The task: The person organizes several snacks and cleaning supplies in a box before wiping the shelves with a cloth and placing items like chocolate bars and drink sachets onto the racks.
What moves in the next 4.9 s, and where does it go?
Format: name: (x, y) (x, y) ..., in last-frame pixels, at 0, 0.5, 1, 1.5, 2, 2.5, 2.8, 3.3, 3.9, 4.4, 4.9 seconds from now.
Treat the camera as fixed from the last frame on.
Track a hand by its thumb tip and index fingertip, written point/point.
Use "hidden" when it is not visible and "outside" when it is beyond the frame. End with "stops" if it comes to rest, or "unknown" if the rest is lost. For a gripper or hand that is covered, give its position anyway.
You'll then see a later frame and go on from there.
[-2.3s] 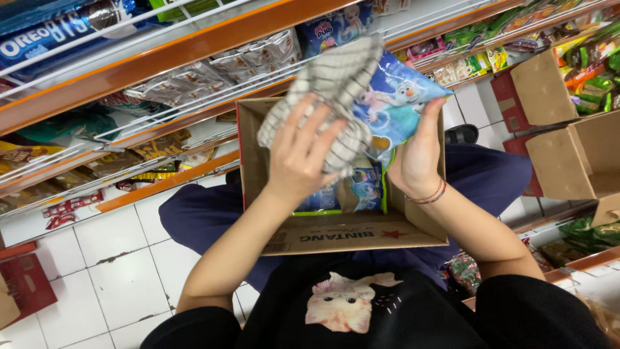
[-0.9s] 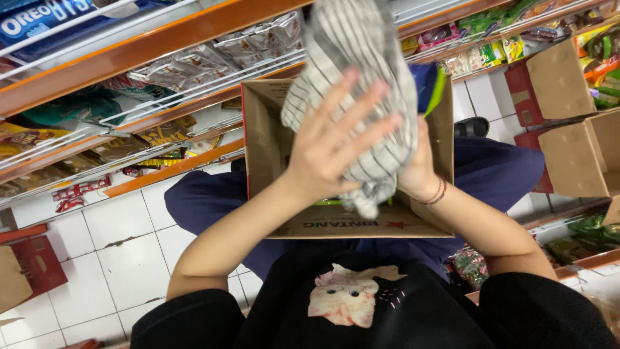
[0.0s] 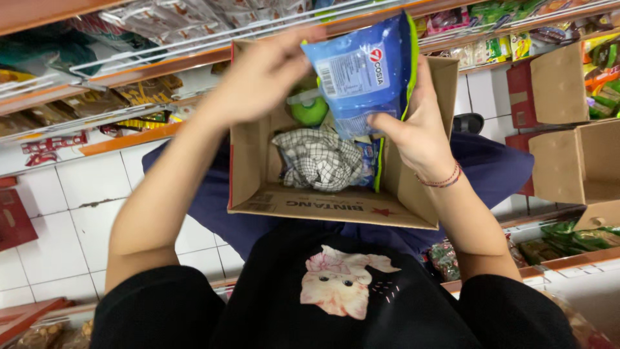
checkered cloth: (320, 160) (320, 160) (320, 165) (313, 167) (329, 171) stops
blue Frozen snack pouch: (366, 76) (390, 69) (404, 63) (403, 65) (379, 74) (401, 62) (480, 35) (467, 8) (440, 3) (448, 6) (487, 1)
black barcode scanner: hidden hidden hidden (275, 132) (276, 131) (337, 123) (367, 121) (353, 104) (352, 108) (355, 114) (367, 105)
left hand: (313, 61)/(327, 33) (345, 86)/(344, 41) (328, 142)/(319, 139) (309, 147)/(306, 142) (301, 137)/(303, 120) (317, 133)/(318, 128) (346, 155)/(352, 119) (355, 148)/(356, 122) (355, 146)/(357, 104) (362, 150)/(363, 113) (359, 143)/(354, 101)
right hand: (374, 117)/(398, 52) (418, 78)/(447, 38) (387, 93)/(463, 54) (386, 95)/(475, 54) (363, 105)/(434, 60) (386, 96)/(463, 58) (459, 70)/(550, 50) (450, 42)/outside (427, 43)/outside (433, 43)/outside (453, 38)/(550, 24)

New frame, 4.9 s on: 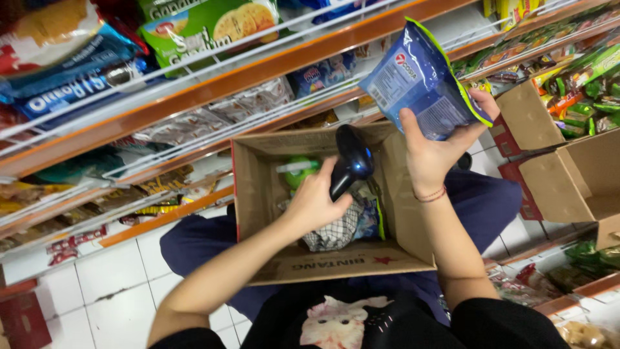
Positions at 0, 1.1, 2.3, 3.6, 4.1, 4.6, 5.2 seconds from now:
blue Frozen snack pouch: (421, 85) (394, 75) (398, 38) (397, 37) (403, 29) stops
black barcode scanner: (352, 160) (318, 172) stops
left hand: (347, 197)/(338, 161) (378, 106)/(360, 69) (381, 71)/(361, 56) (380, 89)/(362, 50) (382, 72)/(379, 54) (380, 87)/(384, 83) (363, 177)/(363, 176)
right hand: (404, 111)/(471, 97) (396, 136)/(445, 94) (409, 64)/(421, 49) (401, 47)/(428, 26) (396, 51)/(408, 33) (386, 137)/(389, 129) (369, 161)/(373, 157)

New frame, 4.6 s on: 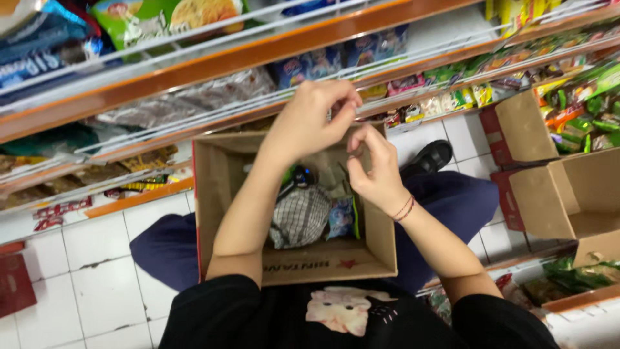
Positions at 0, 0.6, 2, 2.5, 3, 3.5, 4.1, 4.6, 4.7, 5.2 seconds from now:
blue Frozen snack pouch: (343, 218) (343, 218) (329, 154) (359, 138) (353, 159) (362, 136) (388, 98) (376, 82) (377, 76) (384, 76)
left hand: (346, 106)/(351, 102) (340, 186)/(341, 185) (329, 131)/(329, 117) (360, 123)/(355, 108) (368, 132)/(366, 129) (339, 100)/(321, 75) (353, 106)/(342, 79) (345, 119)/(337, 83) (344, 122)/(337, 84) (353, 136)/(342, 89)
right hand: (353, 155)/(355, 148) (343, 172)/(347, 168) (375, 153)/(375, 125) (379, 133)/(403, 104) (329, 162)/(358, 126) (354, 148)/(379, 121) (390, 127)/(407, 92) (384, 104)/(393, 73) (385, 98)/(394, 72) (390, 83)/(401, 65)

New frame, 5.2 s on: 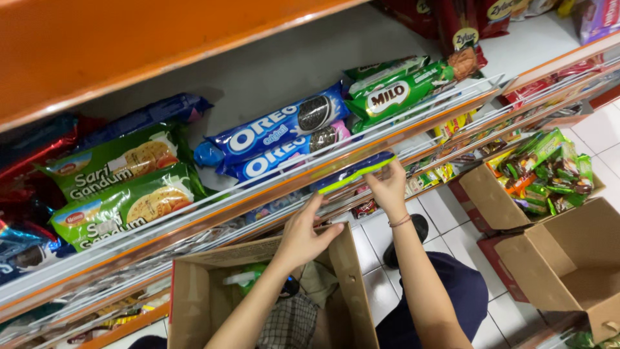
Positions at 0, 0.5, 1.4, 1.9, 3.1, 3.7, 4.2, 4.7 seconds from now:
checkered cloth: (289, 324) (289, 324) (289, 324) (289, 324) (289, 324) (272, 337) (278, 331) (278, 331)
left hand: (340, 227)/(323, 187) (346, 219)/(320, 168) (346, 213)/(326, 170) (346, 214)/(327, 172) (327, 297)/(328, 284) (286, 316)/(290, 308) (291, 296)/(298, 287) (305, 288)/(309, 283)
right hand: (364, 172)/(370, 157) (338, 172)/(363, 153) (331, 174)/(359, 150) (331, 177)/(359, 153) (331, 262)/(333, 253) (331, 278)/(327, 265) (319, 288)/(311, 278) (309, 272)/(304, 263)

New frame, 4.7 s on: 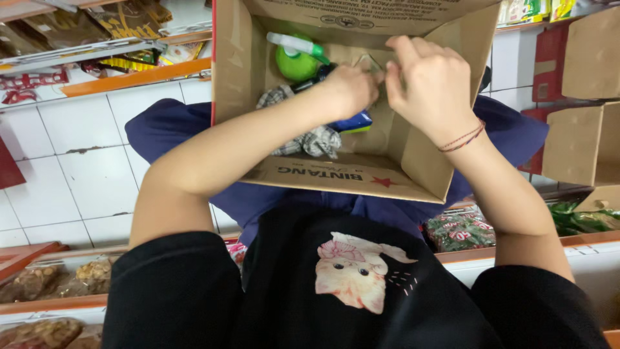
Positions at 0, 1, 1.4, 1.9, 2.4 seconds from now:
blue Frozen snack pouch: (349, 118) (458, 35) (458, 27) (431, 54) (502, 42)
left hand: (355, 105)/(361, 101) (425, 96)/outside (408, 36)/outside outside outside
right hand: (398, 66)/(397, 51) (484, 40)/outside (494, 60)/(511, 10) (432, 78)/(464, 34) (491, 70)/(538, 46)

